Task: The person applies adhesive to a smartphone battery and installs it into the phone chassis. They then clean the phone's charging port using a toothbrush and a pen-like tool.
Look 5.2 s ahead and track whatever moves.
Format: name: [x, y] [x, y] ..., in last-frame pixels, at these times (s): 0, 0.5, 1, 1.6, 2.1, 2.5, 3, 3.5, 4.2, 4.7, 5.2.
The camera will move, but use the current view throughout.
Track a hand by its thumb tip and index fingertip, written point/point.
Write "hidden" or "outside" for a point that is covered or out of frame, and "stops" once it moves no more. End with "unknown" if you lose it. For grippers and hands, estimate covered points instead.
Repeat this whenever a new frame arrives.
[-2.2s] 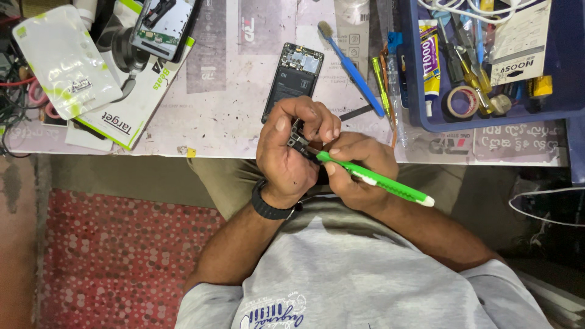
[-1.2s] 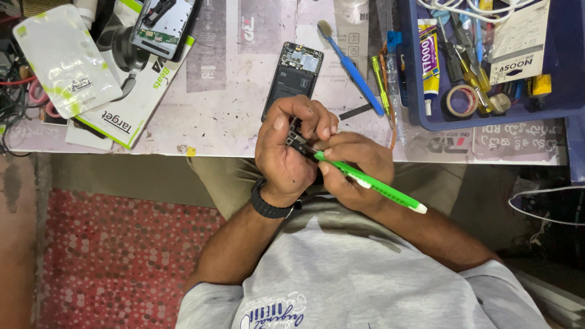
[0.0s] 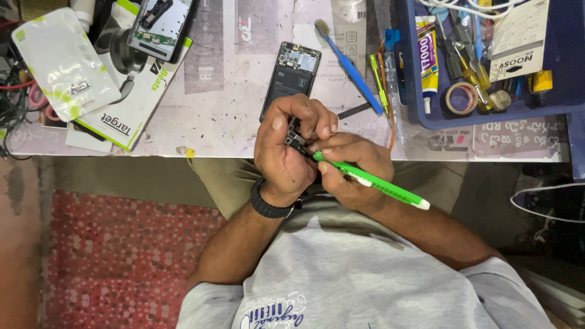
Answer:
small phone circuit board: [295, 139] [296, 140] [297, 140] [297, 138] [299, 138] [299, 136] [298, 136] [300, 137] [297, 136] [298, 135] [313, 160]
green utility knife: [369, 179] [370, 177] [370, 178] [372, 178] [372, 177] [373, 175] [370, 175] [371, 174] [369, 175] [392, 178] [429, 168]
right hand: [322, 160]/[332, 151] [323, 159]/[333, 150] [324, 159]/[334, 150] [325, 162]/[336, 152] [325, 158]/[335, 149] [325, 158]/[335, 149] [323, 159]/[332, 150] [322, 156]/[332, 147] [322, 157]/[332, 148] [345, 155]/[359, 144] [370, 150]/[386, 137]

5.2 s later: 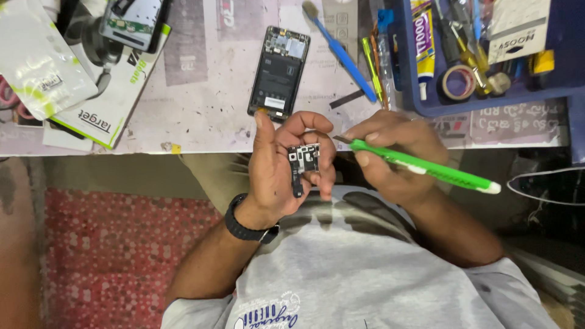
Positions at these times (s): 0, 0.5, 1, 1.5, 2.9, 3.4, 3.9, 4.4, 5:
small phone circuit board: [303, 160] [312, 174] [307, 169] [307, 161] [312, 121] [313, 50] [312, 36] [300, 84] [299, 65]
green utility knife: [420, 165] [422, 173] [376, 179] [369, 171] [411, 127] [396, 107] [399, 114] [388, 79] [365, 65]
left hand: [253, 115]/[327, 129] [272, 123]/[344, 143] [279, 125]/[329, 113] [295, 130]/[329, 121] [303, 123]/[307, 113] [293, 51]/[310, 36] [294, 38]/[317, 20] [292, 81]/[305, 68] [288, 70]/[295, 61]
right hand: [360, 148]/[376, 135] [360, 159]/[373, 142] [332, 163]/[336, 145] [323, 158]/[326, 151] [337, 115]/[347, 99] [339, 93]/[339, 76] [341, 90]/[341, 72] [334, 70]/[340, 53] [319, 61]/[322, 43]

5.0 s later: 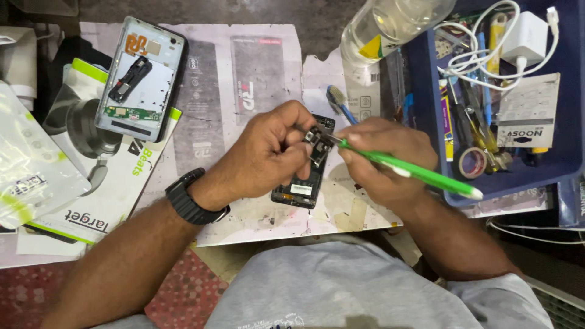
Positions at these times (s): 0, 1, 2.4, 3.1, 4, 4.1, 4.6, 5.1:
small phone circuit board: [318, 143] [316, 134] stops
green utility knife: [405, 167] [400, 162] [396, 163] [395, 166] [391, 169] [391, 169] [397, 165] [397, 166]
left hand: [306, 148]/[312, 138] [306, 136]/[312, 133] stops
right hand: [346, 147]/[355, 135] [337, 136]/[351, 132] stops

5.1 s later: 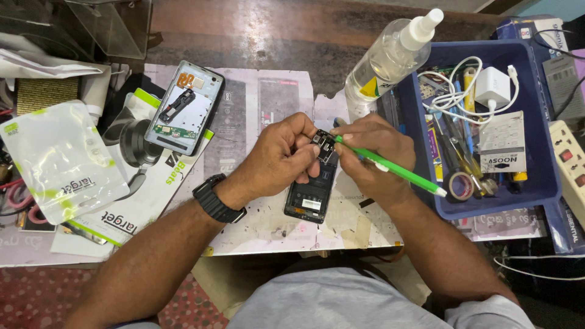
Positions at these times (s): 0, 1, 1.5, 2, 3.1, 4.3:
green utility knife: [388, 165] [390, 167] [402, 177] [384, 175] stops
right hand: [335, 147]/[346, 140] [337, 145]/[350, 141] [348, 148]/[363, 146] [333, 147]/[347, 147] stops

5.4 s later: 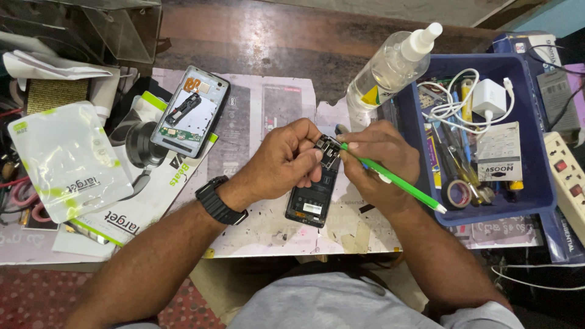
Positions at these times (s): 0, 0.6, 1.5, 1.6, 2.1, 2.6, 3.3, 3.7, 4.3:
small phone circuit board: [328, 151] [326, 149] [327, 149] [327, 149] [326, 149] [327, 150] [320, 133] [322, 133] [311, 131]
green utility knife: [392, 177] [390, 176] [391, 179] [390, 179] [387, 178] [395, 179] [390, 198] [389, 203] [389, 203]
blue toothbrush: [343, 131] [343, 131] [343, 131] [343, 131] [343, 131] [343, 131] [343, 131] [343, 131] [382, 147]
left hand: [319, 153]/[322, 151] [318, 151]/[320, 150] [318, 152]/[320, 150] [319, 152]/[323, 149] [318, 153]/[322, 150] [317, 150]/[321, 148] [312, 134]/[316, 131] [313, 137]/[317, 130] [305, 131]/[302, 136]
right hand: [339, 148]/[354, 147] [341, 148]/[354, 146] [340, 150]/[354, 149] [339, 150]/[354, 148] [336, 150]/[351, 148] [344, 147]/[359, 146] [386, 178]/[371, 165] [383, 171]/[375, 162] [374, 148]/[379, 141]

